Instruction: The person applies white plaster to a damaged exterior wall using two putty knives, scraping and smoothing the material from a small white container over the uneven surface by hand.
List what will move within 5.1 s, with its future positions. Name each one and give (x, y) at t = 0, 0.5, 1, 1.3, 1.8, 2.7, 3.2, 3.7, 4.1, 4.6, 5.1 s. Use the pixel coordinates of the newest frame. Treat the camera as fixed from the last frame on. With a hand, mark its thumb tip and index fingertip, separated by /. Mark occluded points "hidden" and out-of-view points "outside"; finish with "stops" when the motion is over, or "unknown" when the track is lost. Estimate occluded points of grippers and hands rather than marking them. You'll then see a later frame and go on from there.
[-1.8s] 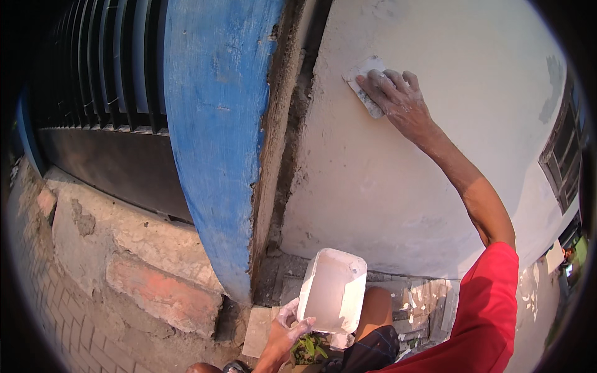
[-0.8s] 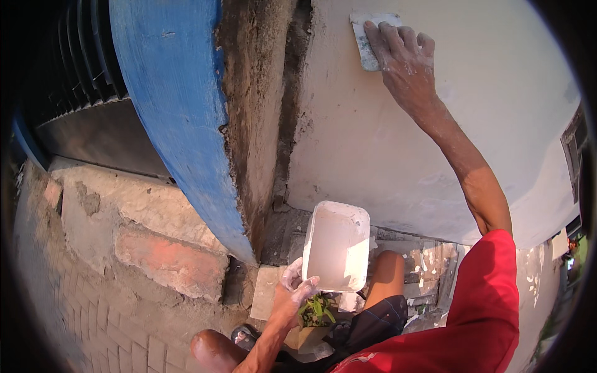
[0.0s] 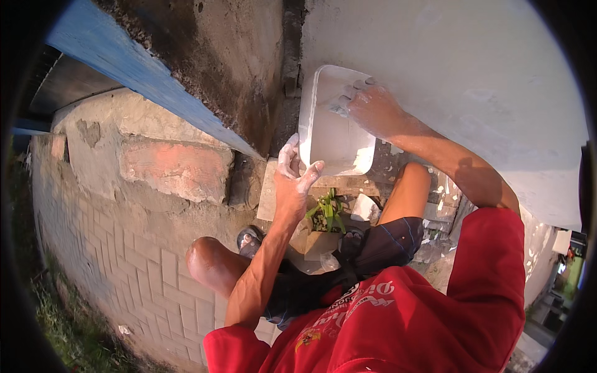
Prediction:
white plastic plaster tub: (336, 123) (345, 122) (327, 128) (333, 125) (350, 144) (303, 196) (295, 194) (300, 198) (299, 196) (301, 194) (309, 191)
flat rectangular scraper blade: (341, 104) (339, 155) (368, 125) (393, 4) (370, 5) (348, 31) (341, 8) (337, 2) (385, 36) (335, 57) (405, 27)
left hand: (320, 162)/(297, 136) (332, 164)/(304, 141) (314, 165)/(301, 151) (316, 165)/(306, 153) (320, 188)/(307, 166) (264, 227)/(265, 206) (259, 229)/(259, 201) (264, 228)/(263, 202) (256, 230)/(264, 200) (254, 232)/(259, 200) (264, 222)/(269, 192)
right hand: (356, 110)/(346, 101) (353, 161)/(351, 158) (394, 128)/(381, 127) (400, 28)/outside (397, 31)/(375, 9) (358, 36)/(344, 12) (345, 24)/outside (354, 13)/outside (392, 41)/(371, 18) (336, 74)/(326, 55) (410, 43)/(397, 16)

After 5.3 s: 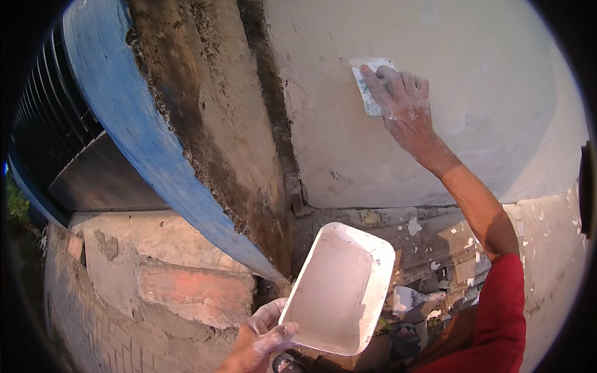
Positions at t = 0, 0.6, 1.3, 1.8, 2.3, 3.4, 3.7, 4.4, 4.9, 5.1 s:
white plastic plaster tub: (338, 289) (323, 261) (338, 253) (345, 244) (360, 261) (356, 267) (356, 270) (357, 269) (358, 274) (352, 274)
flat rectangular scraper blade: (375, 86) (378, 220) (328, 221) (341, 281) (354, 73) (319, 44) (338, 36) (307, 6) outside (303, 57)
left hand: (298, 325)/(296, 305) (299, 299)/(295, 282) (312, 295)/(306, 265) (319, 284)/(311, 263) (328, 290)/(322, 273) (324, 295)/(320, 278) (324, 300)/(320, 279) (323, 299)/(319, 278) (325, 304)/(320, 282) (321, 307)/(315, 284)
right hand: (384, 98)/(367, 71) (390, 222)/(374, 207) (346, 232)/(344, 229) (360, 271)/(347, 269) (369, 89)/(348, 64) (335, 61)/(310, 37) (342, 58)/(324, 27) (328, 10)/(296, 1) (308, 8)/outside (314, 71)/(298, 55)

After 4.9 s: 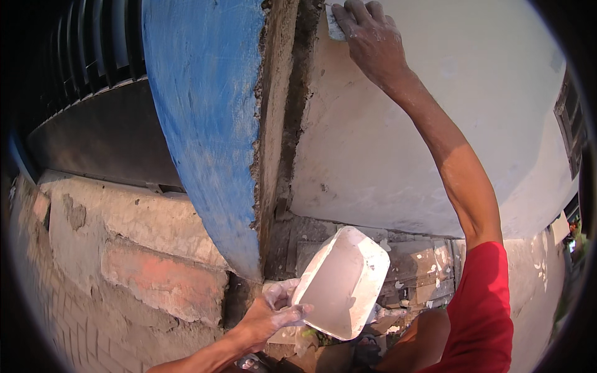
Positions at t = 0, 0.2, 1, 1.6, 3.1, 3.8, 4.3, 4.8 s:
white plastic plaster tub: (340, 283) (336, 281) (331, 259) (326, 255) (342, 280) (330, 286) (334, 287) (338, 289)
flat rectangular scraper blade: (343, 19) (330, 74) (347, 241) (355, 235) (330, 100) (324, 144) (337, 129) (368, 98)
left hand: (312, 308)/(301, 287) (309, 310)/(296, 288) (309, 287)/(297, 268) (304, 281)/(294, 268) (314, 304)/(303, 283) (303, 308)/(294, 291) (308, 307)/(298, 289) (310, 309)/(301, 293)
right hand: (353, 32)/(341, 11) (336, 89)/(326, 71) (366, 239)/(357, 233) (378, 233)/(350, 226) (342, 106)/(314, 98) (330, 157)/(317, 137) (346, 140)/(331, 117) (380, 110)/(365, 87)

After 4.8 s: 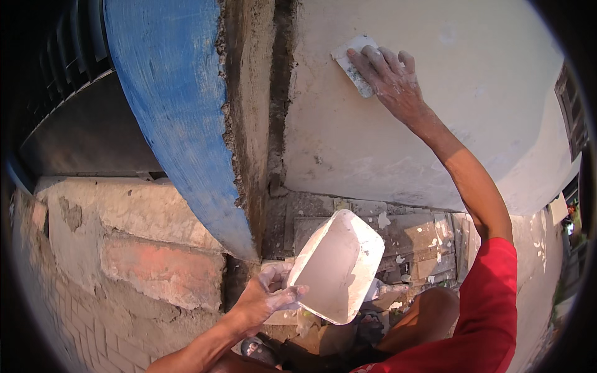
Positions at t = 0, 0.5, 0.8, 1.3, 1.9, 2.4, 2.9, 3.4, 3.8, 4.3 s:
white plastic plaster tub: (336, 267) (338, 268) (327, 266) (325, 264) (320, 258) (326, 252) (332, 228) (337, 232) (334, 229) (331, 223)
flat rectangular scraper blade: (359, 64) (377, 48) (356, 129) (363, 131) (473, 113) (479, 123) (395, 223) (394, 203) (399, 192) (324, 226)
left hand: (308, 289)/(298, 272) (307, 291)/(296, 274) (295, 285)/(286, 272) (290, 282)/(286, 271) (288, 276)/(281, 265) (299, 270)/(286, 257) (306, 253)/(292, 236) (311, 261)/(293, 239) (313, 257)/(293, 237) (314, 255)/(293, 235)
right hand: (373, 77)/(356, 53) (385, 66)/(374, 32) (365, 139)/(351, 115) (369, 140)/(359, 118) (470, 124)/(480, 103) (477, 135)/(485, 119) (403, 213)/(395, 201) (403, 190)/(400, 186) (409, 187)/(404, 189) (340, 226)/(338, 221)

